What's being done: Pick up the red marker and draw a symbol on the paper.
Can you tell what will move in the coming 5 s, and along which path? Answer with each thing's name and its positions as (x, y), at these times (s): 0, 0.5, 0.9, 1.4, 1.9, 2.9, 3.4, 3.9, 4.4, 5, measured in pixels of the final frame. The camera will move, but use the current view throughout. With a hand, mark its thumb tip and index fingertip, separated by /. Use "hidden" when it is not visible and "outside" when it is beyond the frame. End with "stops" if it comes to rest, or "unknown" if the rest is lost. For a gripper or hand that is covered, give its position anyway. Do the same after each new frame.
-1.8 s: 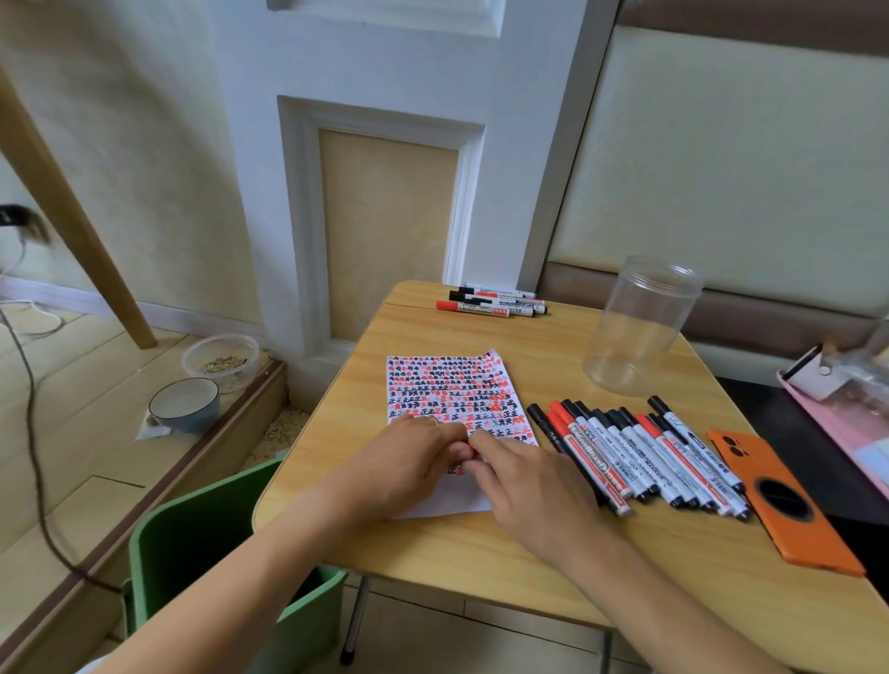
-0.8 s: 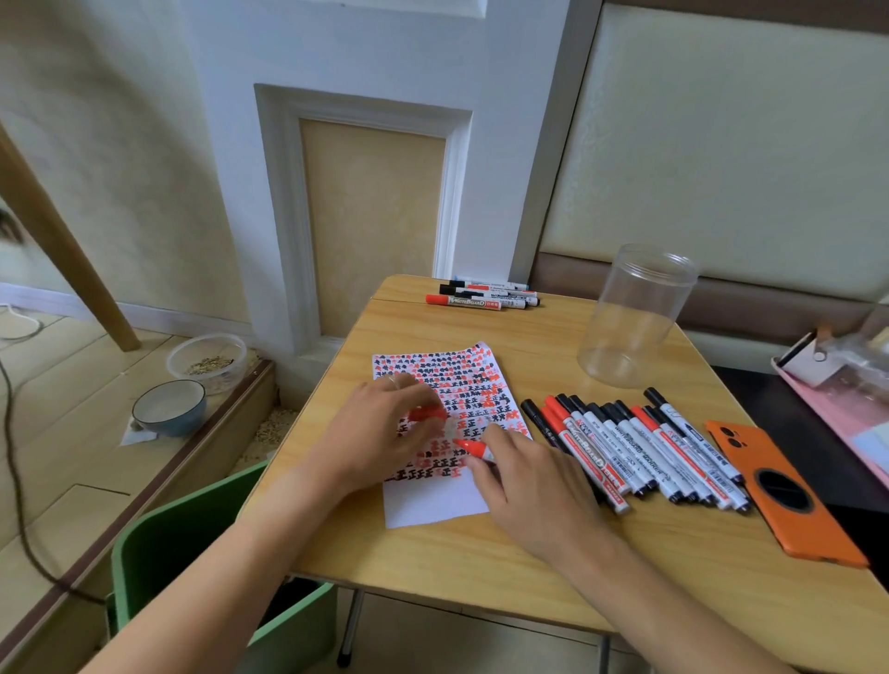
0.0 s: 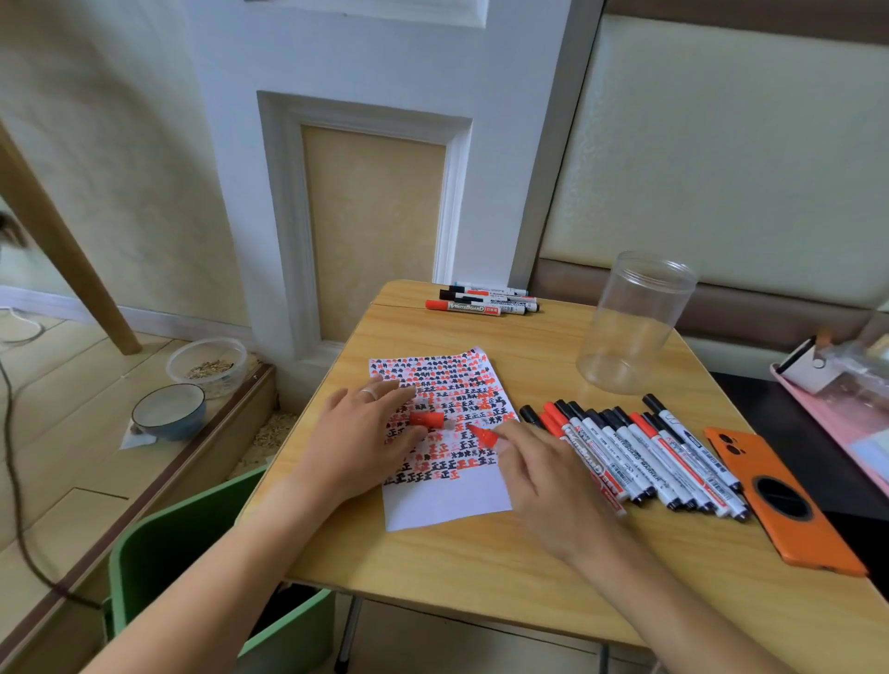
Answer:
red marker with white barrel: (493, 441) (512, 416) (519, 446) (522, 447) (517, 447) (519, 447) (518, 448) (521, 446) (534, 445) (506, 435)
red marker cap: (426, 418) (425, 421) (425, 421) (425, 421) (425, 421) (425, 421) (425, 421) (425, 421) (446, 448) (453, 445)
left hand: (425, 423)/(415, 382) (421, 435)/(410, 391) (420, 437)/(409, 394) (435, 452)/(408, 394) (434, 450)/(409, 393) (435, 451)/(409, 392) (433, 450)/(409, 393) (437, 443)/(422, 391) (453, 452)/(459, 441) (462, 451)/(464, 441)
right hand: (500, 441)/(494, 455) (488, 434)/(480, 409) (477, 438)/(477, 429) (471, 451)/(492, 462) (470, 449)/(487, 462) (471, 450)/(488, 462) (465, 453)/(485, 464) (471, 454)/(488, 464) (479, 432)/(495, 453) (517, 417)/(473, 429)

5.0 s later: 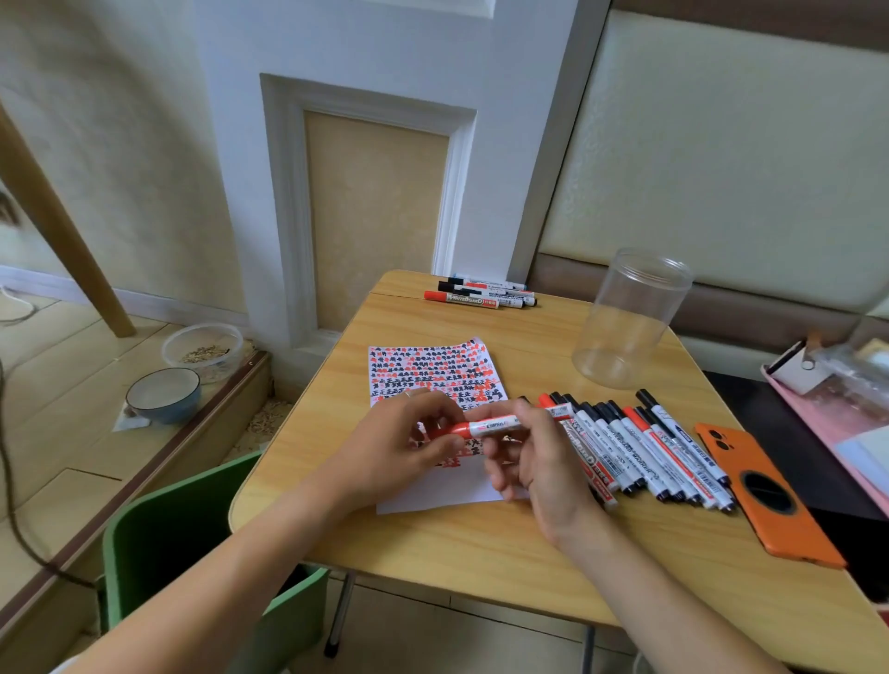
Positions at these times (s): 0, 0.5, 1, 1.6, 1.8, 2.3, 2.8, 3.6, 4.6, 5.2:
red marker with white barrel: (503, 422) (470, 434) (467, 438) (454, 452) (499, 405) (605, 414) (606, 411) (628, 440) stops
red marker cap: (450, 432) (414, 424) (417, 426) (412, 421) (481, 379) (593, 399) (600, 405) stops
red marker with white barrel: (461, 299) (461, 299) (461, 299) (461, 299) (461, 299) (461, 299) (461, 299) (461, 299) (453, 305) (443, 373)
red marker cap: (435, 296) (435, 296) (435, 296) (435, 296) (435, 296) (435, 296) (435, 296) (435, 296) (436, 304) (428, 371)
white paper with red and black symbols: (439, 411) (439, 411) (439, 411) (439, 411) (439, 411) (439, 411) (439, 411) (442, 427) (453, 430) (442, 421)
left hand: (459, 438)/(460, 429) (465, 446)/(465, 421) (458, 437)/(457, 433) (449, 429)/(448, 407) (429, 415)/(430, 377) (432, 439)/(431, 398) (433, 438)/(430, 398) (428, 375)/(429, 352) (422, 369)/(420, 342) (438, 371)/(437, 376)
right hand: (514, 405)/(470, 417) (470, 440)/(474, 432) (465, 442)/(477, 440) (463, 462)/(459, 451) (514, 429)/(499, 412) (559, 448)/(600, 435) (567, 437)/(607, 431) (454, 420)/(476, 435) (451, 296)/(455, 296) (449, 376)/(438, 362)

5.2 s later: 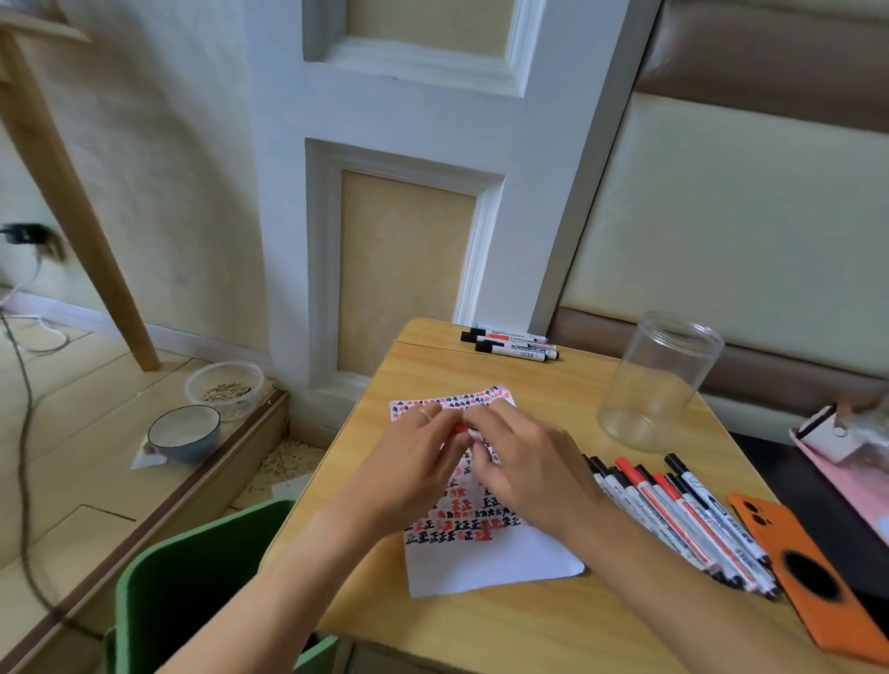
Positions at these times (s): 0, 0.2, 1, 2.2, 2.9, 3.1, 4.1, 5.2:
red marker with white barrel: (474, 435) (485, 477) (516, 526) (560, 499) (553, 510) stops
red marker cap: (460, 432) (464, 448) (479, 514) (450, 472) stops
white paper with red and black symbols: (469, 482) (448, 495) (408, 500) (466, 488) stops
left hand: (469, 433)/(466, 436) (482, 478)/(469, 497) (484, 500)/(465, 530) (455, 472)/(453, 435) (480, 505)/(453, 437) stops
right hand: (481, 439)/(469, 423) (484, 501)/(491, 483) (480, 525)/(497, 507) (516, 468)/(511, 476) (499, 510)/(520, 526) (498, 512)/(518, 526) (498, 515)/(516, 525) (494, 518)/(512, 529)

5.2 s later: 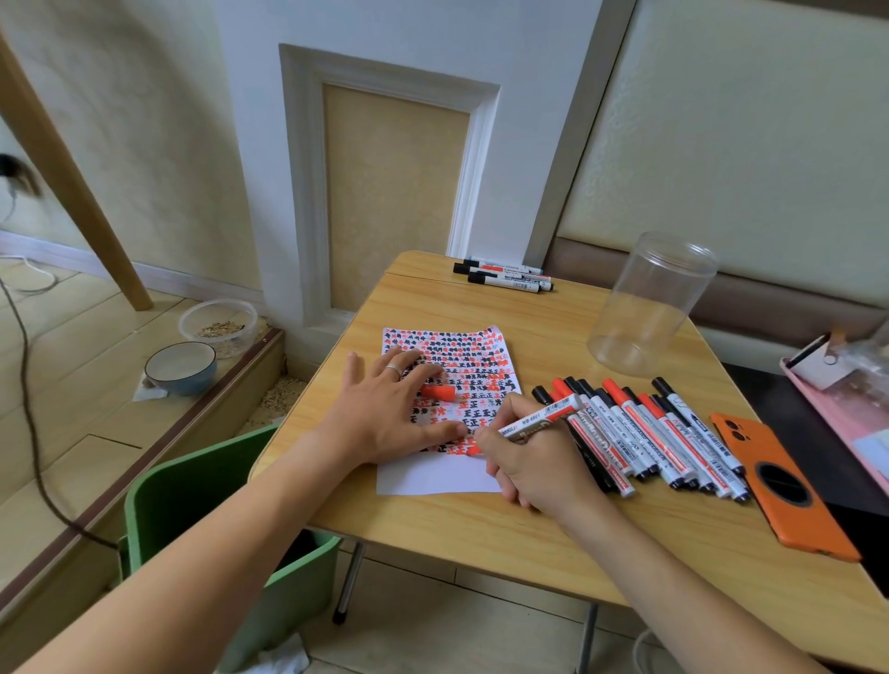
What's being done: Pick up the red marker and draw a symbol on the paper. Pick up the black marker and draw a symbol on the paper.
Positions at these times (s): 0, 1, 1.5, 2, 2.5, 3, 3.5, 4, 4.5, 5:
red marker with white barrel: (529, 422) (539, 415) (517, 411) (482, 411) (483, 411) (510, 388) (611, 397) (622, 412) stops
red marker cap: (438, 392) (463, 416) (459, 412) (435, 398) (437, 398) (487, 361) (594, 379) stops
left hand: (464, 420)/(442, 361) (476, 427)/(481, 411) (473, 418)/(477, 410) (478, 418)/(478, 403) (478, 412)/(473, 407) (439, 382)/(445, 354) (439, 397)/(436, 365) (452, 391)/(440, 371) (444, 358)/(442, 335) (440, 353)/(442, 344)
right hand: (478, 431)/(495, 441) (488, 406)/(500, 418) (523, 400)/(503, 399) (488, 414)/(490, 415) (485, 418)/(492, 418) (521, 402)/(516, 392) (584, 408)/(612, 424) (542, 441)/(538, 423) (492, 391)/(487, 398) (491, 292)/(484, 299)

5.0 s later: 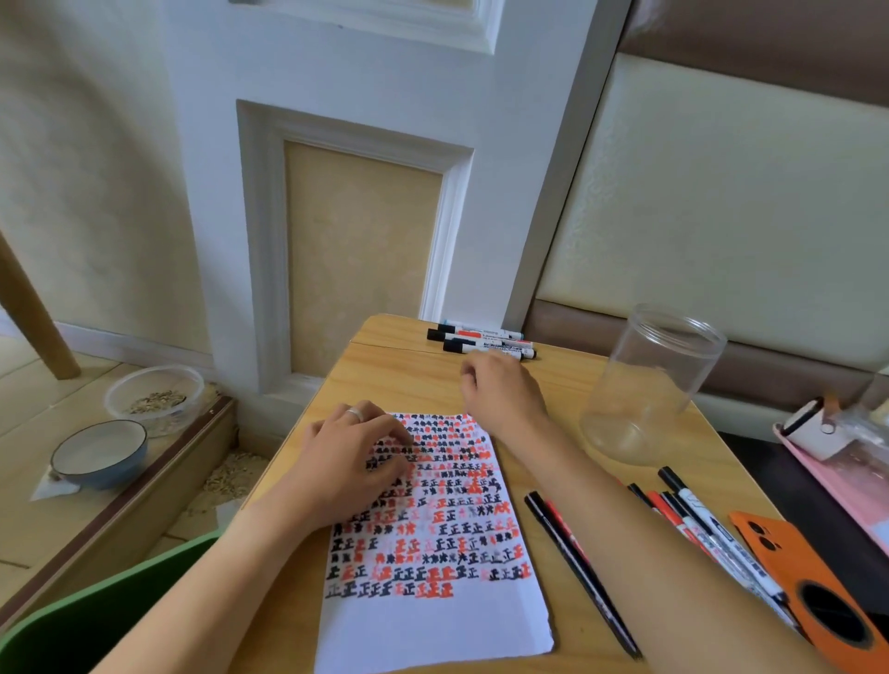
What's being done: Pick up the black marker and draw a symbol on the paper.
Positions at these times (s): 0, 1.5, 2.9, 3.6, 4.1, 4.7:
black marker with white barrel: (501, 346) (476, 556) (520, 514) (550, 547) (537, 547) (534, 553)
black marker cap: hidden (452, 554) (402, 509) stops
left hand: (413, 450)/(416, 437) (466, 527)/(433, 558) (422, 521)/(409, 450) (434, 527)/(408, 451) (442, 549)/(409, 451) (444, 551)/(408, 452)
right hand: (471, 369)/(464, 376) (460, 570)/(476, 562) (504, 517)/(488, 474) (477, 541)/(506, 563) (470, 553)/(499, 571) (472, 556)/(499, 572)

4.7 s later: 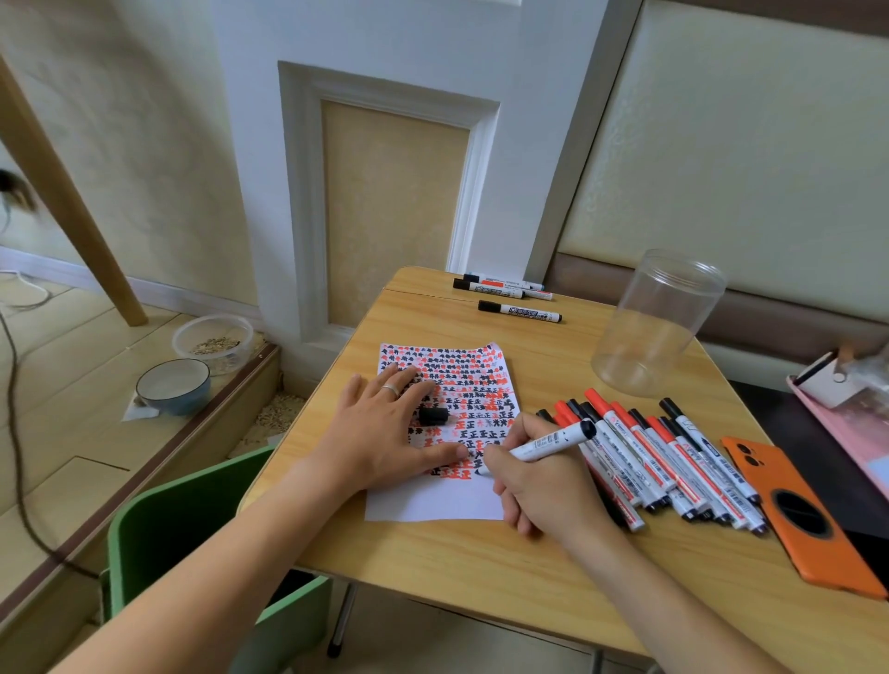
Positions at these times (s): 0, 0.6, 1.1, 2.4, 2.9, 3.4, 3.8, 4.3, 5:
black marker with white barrel: (539, 447) (541, 445) (539, 449) (542, 443) (486, 422) (481, 434) (484, 433) (446, 401) (239, 446)
black marker cap: (432, 416) (432, 416) (432, 416) (462, 440) (430, 414) (427, 426) (430, 425) hidden hidden
left hand: (465, 444)/(435, 375) (465, 445)/(435, 375) (464, 444)/(435, 375) (489, 459)/(482, 443) (462, 427)/(450, 416) (483, 437)/(481, 435) (483, 436)/(481, 435) (432, 411)/(430, 406) (231, 454)/(223, 453)
right hand: (487, 448)/(510, 461) (492, 447)/(512, 459) (486, 451)/(508, 462) (482, 436)/(500, 441) (511, 419)/(505, 427) (489, 428)/(491, 437) (491, 428)/(493, 439) (495, 382)/(491, 393) (389, 434)/(389, 405)

